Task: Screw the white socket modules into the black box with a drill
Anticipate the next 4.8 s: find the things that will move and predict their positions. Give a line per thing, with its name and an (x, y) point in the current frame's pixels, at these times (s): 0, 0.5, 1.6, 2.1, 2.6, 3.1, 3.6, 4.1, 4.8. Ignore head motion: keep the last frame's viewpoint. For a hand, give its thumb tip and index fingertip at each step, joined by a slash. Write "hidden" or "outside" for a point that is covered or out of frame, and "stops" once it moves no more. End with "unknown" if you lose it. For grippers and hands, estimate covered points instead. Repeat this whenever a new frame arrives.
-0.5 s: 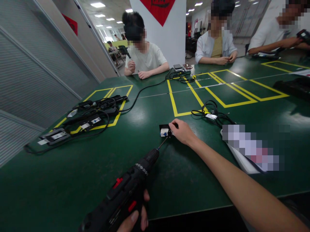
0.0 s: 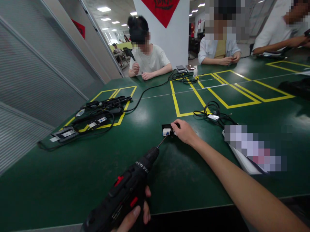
black cordless drill: (126, 190) (138, 199) (182, 167) (180, 165) stops
small black clip: (172, 133) (172, 133) (172, 133) (172, 133) (169, 134) (170, 134) (131, 130) (99, 149) hidden
left hand: (139, 202)/(144, 184) (130, 212)/(134, 180) (176, 174)/(187, 145) (169, 135)/(170, 125) (169, 138)/(172, 129) (170, 139)/(172, 130) (135, 135)/(135, 126) (103, 146)/(107, 144) (112, 148)/(114, 148)
right hand: (172, 124)/(172, 126) (180, 115)/(175, 122) (172, 125)/(171, 125) stops

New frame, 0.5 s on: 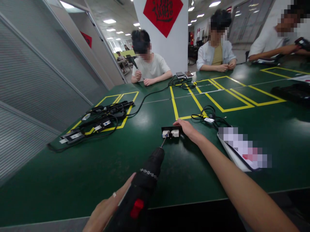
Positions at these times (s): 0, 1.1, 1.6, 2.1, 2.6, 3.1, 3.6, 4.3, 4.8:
black cordless drill: (139, 193) (180, 166) (178, 164) stops
small black clip: (170, 135) (170, 135) (170, 135) (168, 135) (169, 135) (134, 132) (104, 150) hidden hidden
left hand: (133, 203)/(136, 176) (174, 171)/(184, 145) (168, 137)/(169, 127) (168, 139)/(171, 131) (169, 140)/(171, 132) (137, 137)/(137, 129) (108, 147)/(111, 146) (117, 148)/(118, 149) (123, 142)/(125, 137)
right hand: (178, 119)/(174, 125) (171, 128)/(171, 128) (171, 127)/(170, 128) (171, 128)/(170, 130) stops

